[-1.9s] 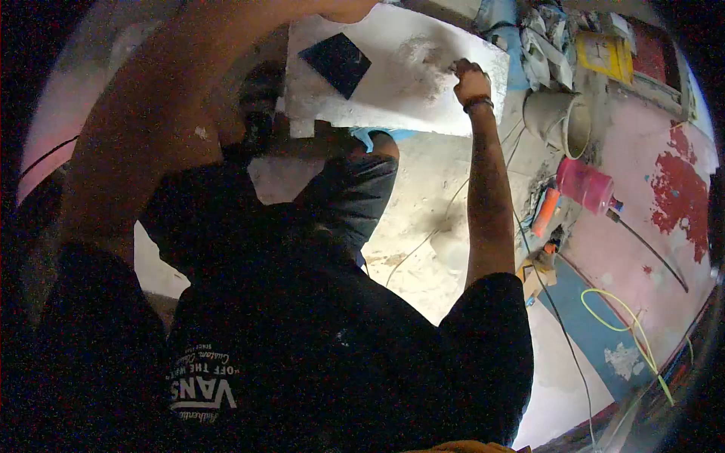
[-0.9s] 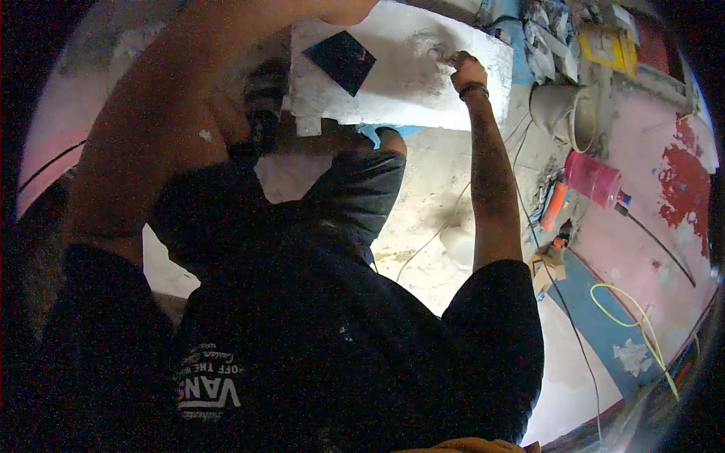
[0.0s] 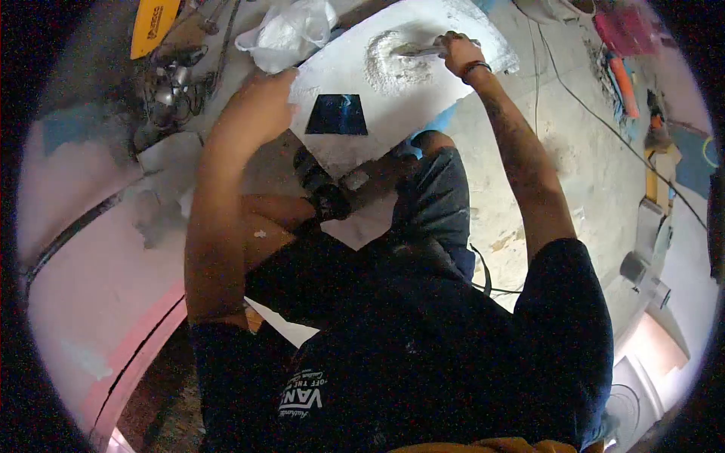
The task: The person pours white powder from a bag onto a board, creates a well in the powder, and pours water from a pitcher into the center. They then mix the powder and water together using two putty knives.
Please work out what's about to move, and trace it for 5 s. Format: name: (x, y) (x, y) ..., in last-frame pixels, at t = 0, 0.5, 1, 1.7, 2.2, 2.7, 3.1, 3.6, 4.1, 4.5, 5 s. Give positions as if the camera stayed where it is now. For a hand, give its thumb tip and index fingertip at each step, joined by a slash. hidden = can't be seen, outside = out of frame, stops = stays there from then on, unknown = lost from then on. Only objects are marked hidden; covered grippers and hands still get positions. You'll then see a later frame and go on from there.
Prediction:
powder-smeared blue putty knife: (418, 50) (437, 36) (412, 19) (381, 24) (394, 20) (400, 25) (392, 31) (396, 28) (397, 30) (400, 29) (405, 25)
translucent plastic pitcher: (567, 191) (567, 191) (567, 191) (560, 187) (525, 118) (495, 87) (477, 83) (462, 87) (458, 92) (456, 93) (475, 98)
left hand: (291, 105)/(291, 78) (431, 46)/(423, 33) (396, 19)/(389, 16) (363, 20)/(353, 22) (376, 17)/(370, 16) (382, 23)/(372, 19) (375, 23)/(369, 21) (376, 30)/(371, 30) (378, 33)/(375, 33) (380, 33)/(378, 34) (387, 31)/(384, 32)
right hand: (447, 54)/(442, 42) (441, 46)/(441, 27) (589, 221)/(580, 229) (578, 208)/(572, 203) (561, 141)/(553, 135) (540, 91)/(525, 87) (502, 70)/(507, 92) (474, 67)/(481, 84) (462, 69)/(468, 78) (459, 67)/(467, 77) (523, 94)/(511, 87)

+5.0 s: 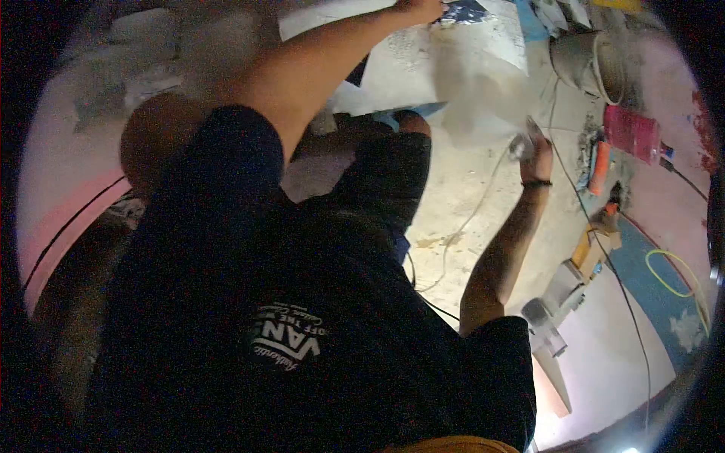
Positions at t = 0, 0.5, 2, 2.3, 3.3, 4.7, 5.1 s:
powder-smeared blue putty knife: (464, 12) (495, 30) (469, 22) (460, 37) (462, 24) (462, 30) (479, 53)
dark blue putty knife: (358, 71) (358, 71) (358, 71) (358, 71) (358, 71) (350, 59) (336, 60)
translucent plastic pitcher: (484, 108) (495, 180) (482, 180) stops
left hand: (444, 7)/(440, 6) (478, 18)/(476, 15) (344, 103)/(354, 84) (334, 72)/(356, 43) (320, 51)/(328, 38) (337, 52)/(351, 28) (326, 48)/(335, 25)
right hand: (533, 130)/(524, 118) (500, 206)/(494, 194) (481, 37)/(480, 29) (471, 55)/(469, 41) (482, 36)/(473, 21) (474, 50)/(476, 51) (483, 52)/(488, 49)

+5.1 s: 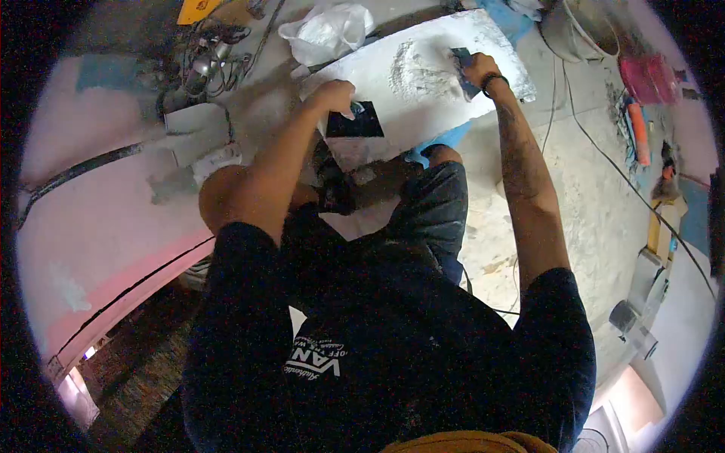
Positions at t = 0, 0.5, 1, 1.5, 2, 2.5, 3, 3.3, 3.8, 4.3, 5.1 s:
powder-smeared blue putty knife: (464, 70) (457, 68) (447, 60) (458, 64) (459, 64) (448, 62) (427, 122) (416, 106) (422, 74) (432, 60) (429, 55)
dark blue putty knife: (356, 120) (424, 42) (432, 35) (448, 40) (441, 39) (457, 46) (411, 32) (347, 47) (317, 51) (329, 38) (324, 35)
left hand: (345, 112)/(345, 91) (416, 39)/(398, 22) (432, 46)/(418, 28) (437, 35)/(442, 17) (434, 39)/(443, 26) (444, 46)/(452, 39) (403, 24)/outside (336, 54)/(333, 32) (293, 30)/(285, 9) (296, 41)/(297, 9) unknown
right hand: (466, 68)/(471, 63) (455, 58)/(465, 64) (454, 72)/(454, 66) (473, 68)/(469, 62) (476, 65)/(474, 63) (462, 65)/(459, 59) (432, 138)/(429, 127) (425, 109)/(426, 101) (441, 69)/(436, 65) (442, 60)/(441, 56) unknown

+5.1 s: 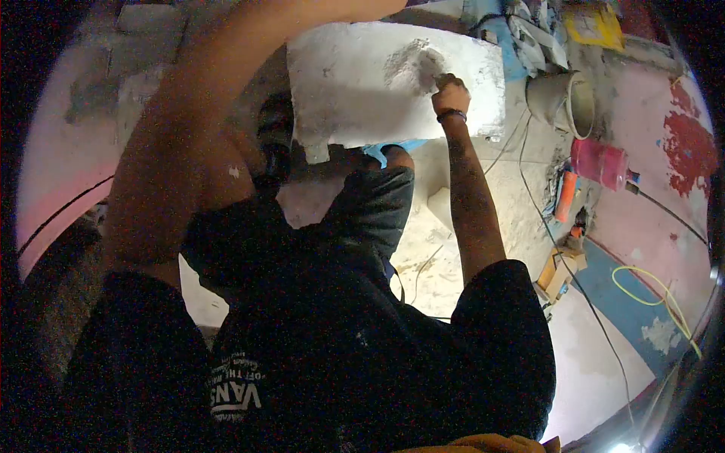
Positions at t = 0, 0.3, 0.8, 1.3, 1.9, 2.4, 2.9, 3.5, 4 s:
powder-smeared blue putty knife: (445, 68) (445, 65) (457, 60) (440, 55) (432, 46) (473, 64) (458, 77) (461, 25) (462, 15)
dark blue putty knife: (430, 14) (428, 11) (450, 14) (442, 9) (436, 3) outside (415, 37) (418, 57) (419, 50)

